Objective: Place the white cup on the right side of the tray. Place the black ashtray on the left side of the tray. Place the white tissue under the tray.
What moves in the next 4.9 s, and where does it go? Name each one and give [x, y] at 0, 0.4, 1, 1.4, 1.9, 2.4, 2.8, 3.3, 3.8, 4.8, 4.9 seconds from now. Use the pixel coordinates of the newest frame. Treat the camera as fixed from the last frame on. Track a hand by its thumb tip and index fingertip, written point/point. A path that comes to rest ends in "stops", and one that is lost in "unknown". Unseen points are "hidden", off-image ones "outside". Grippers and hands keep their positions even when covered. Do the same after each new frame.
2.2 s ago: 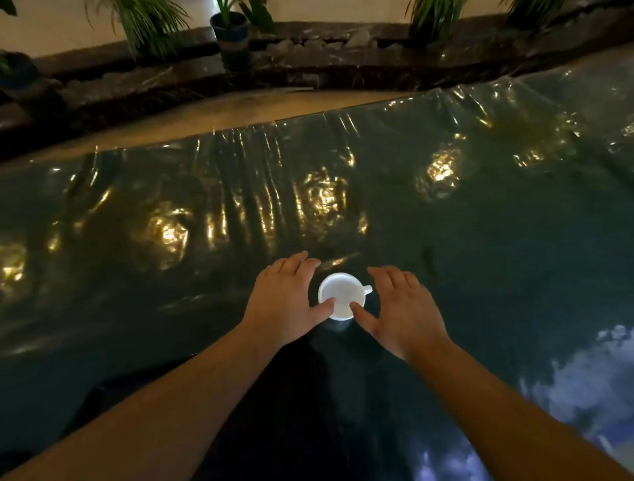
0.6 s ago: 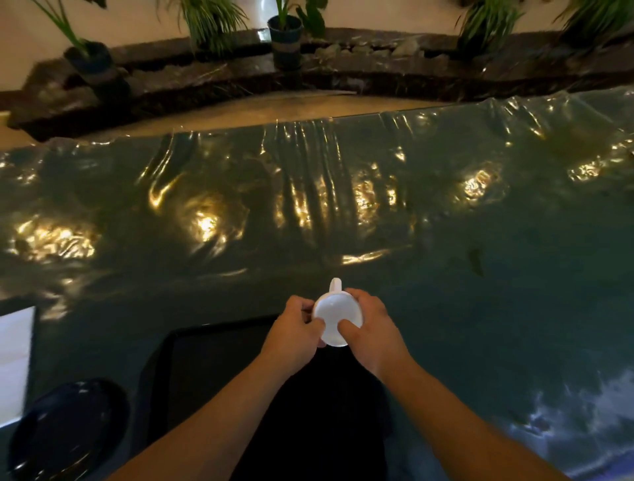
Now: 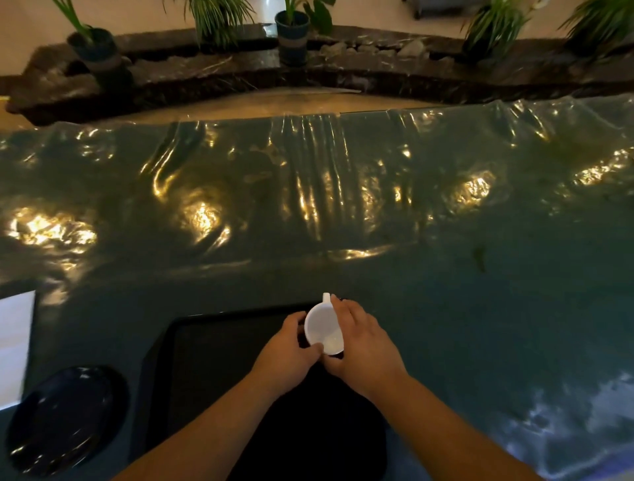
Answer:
black ashtray: [63, 420] [63, 420] [63, 420] [63, 420] [46, 411] [156, 366] [214, 358] [173, 363] [208, 356] stops
white folded tissue: [13, 349] [13, 349] [13, 349] [13, 349] [13, 349] [13, 349] [13, 349] [13, 349] [13, 349] [64, 361] [81, 368]
left hand: [320, 344]/[305, 311] [329, 342]/[318, 308] [173, 362]/[151, 320] [39, 442]/outside [30, 451]/outside [121, 412]/[108, 375] [187, 394]/[176, 361] [121, 390]/[112, 362] [18, 424]/outside outside outside
right hand: [318, 352]/[335, 293] [328, 349]/[342, 293] [182, 371]/[201, 302] [69, 440]/[77, 364] [39, 437]/[65, 364] [161, 380]/[185, 325] [219, 365]/[239, 320] [176, 362]/[185, 324] [49, 397]/[56, 353] [19, 369]/[22, 382] [28, 372]/[36, 382]

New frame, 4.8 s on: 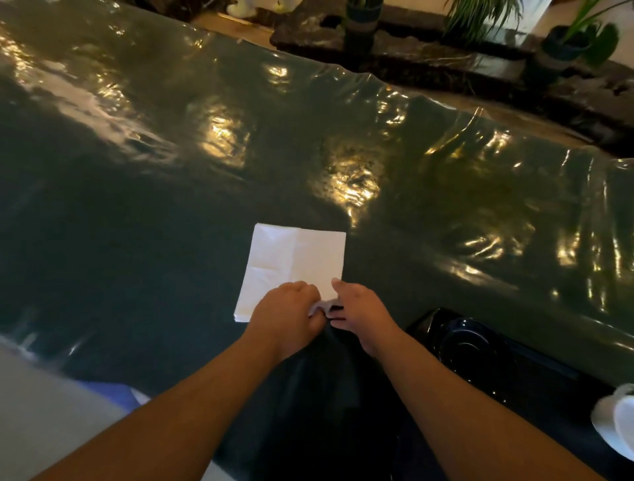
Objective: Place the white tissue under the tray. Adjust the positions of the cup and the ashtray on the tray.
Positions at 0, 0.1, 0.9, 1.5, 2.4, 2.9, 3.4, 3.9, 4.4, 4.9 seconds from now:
white folded tissue: [293, 274] [303, 288] [368, 318] [496, 327] [559, 365] [543, 454] [515, 475] [496, 466] [493, 473] [493, 473]
left hand: [322, 308]/[312, 313] [334, 327]/[324, 327] [339, 305]/[321, 314] [461, 302]/[438, 313] [513, 335]/[495, 341] [513, 433]/[502, 417] [490, 444]/[470, 442] outside/[487, 456] [528, 459]/[514, 430] outside/[613, 385]
right hand: [332, 281]/[328, 292] [337, 287]/[331, 297] [397, 311]/[385, 298] [556, 325]/[515, 308] outside outside outside outside/[548, 476] outside/[574, 451] outside

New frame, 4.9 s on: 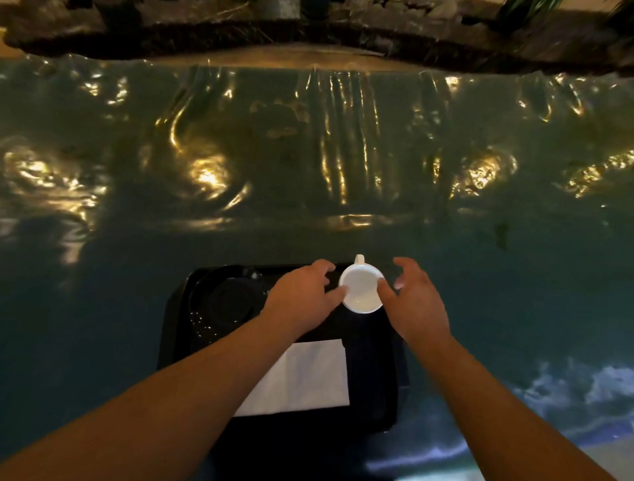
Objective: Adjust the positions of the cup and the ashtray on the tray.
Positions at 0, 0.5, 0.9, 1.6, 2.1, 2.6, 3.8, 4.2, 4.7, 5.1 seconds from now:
white cup: [362, 288] [354, 286] [365, 288] [364, 282] [366, 281] [366, 281] [365, 281] [364, 281] [346, 282] [332, 282]
left hand: [346, 287]/[331, 264] [337, 272]/[334, 273] [348, 277]/[344, 282] [357, 292]/[338, 295] [361, 258]/[352, 245] [348, 280]/[338, 281] [349, 284]/[338, 286] [349, 277]/[337, 277] [328, 278]/[322, 281] [313, 276]/[308, 279]
right hand: [381, 282]/[396, 261] [378, 277]/[372, 282] [384, 276]/[381, 283] [368, 257]/[380, 272] [387, 284]/[394, 299] [383, 268]/[388, 281] [380, 267]/[383, 274] [383, 265]/[381, 267] [366, 269]/[365, 272] [352, 271]/[352, 272]

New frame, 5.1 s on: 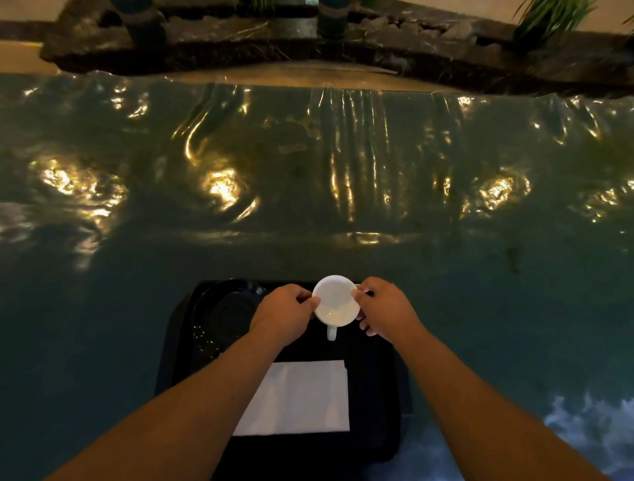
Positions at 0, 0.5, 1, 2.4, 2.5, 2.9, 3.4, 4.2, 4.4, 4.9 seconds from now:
white cup: [336, 301] [325, 302] [325, 302] [328, 301] [329, 301] [315, 299] [316, 301] [321, 299] stops
black ashtray: [231, 318] [231, 318] [234, 316] [266, 317] [268, 318] [257, 320] stops
left hand: [316, 294]/[311, 297] [282, 297]/[267, 292] [225, 350]/[207, 295] [298, 348]/[261, 281] [297, 349]/[263, 279] [268, 359]/[249, 272] [261, 363]/[264, 273] [263, 352]/[214, 294] [264, 343]/[213, 296] [277, 334]/[263, 297]
right hand: [356, 290]/[356, 292] [337, 284]/[343, 275] [224, 359]/[219, 330] [310, 312]/[326, 259] [308, 318]/[325, 263] [297, 322]/[307, 267] [298, 322]/[308, 268] [301, 319]/[316, 267] stops

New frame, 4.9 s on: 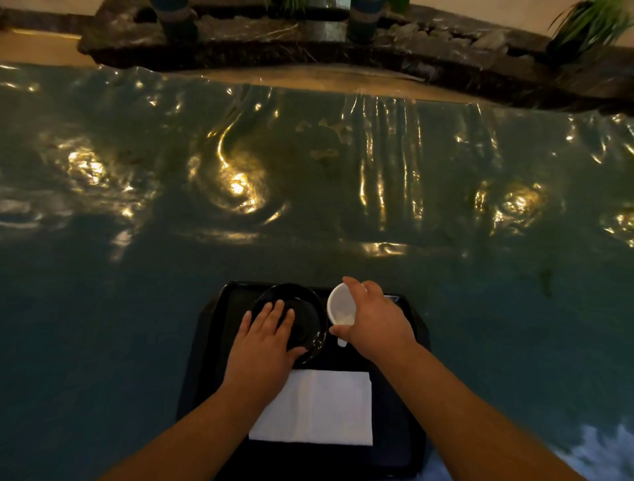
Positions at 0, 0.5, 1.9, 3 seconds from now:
white folded tissue: [312, 407] [312, 407] [311, 403] [309, 392]
left hand: [305, 341]/[291, 302] [296, 346]/[296, 304] [267, 411]/[268, 397] [259, 391]/[254, 382]
right hand: [330, 327]/[347, 275] [331, 327]/[347, 274] [355, 434]/[348, 394] [356, 416]/[354, 378]

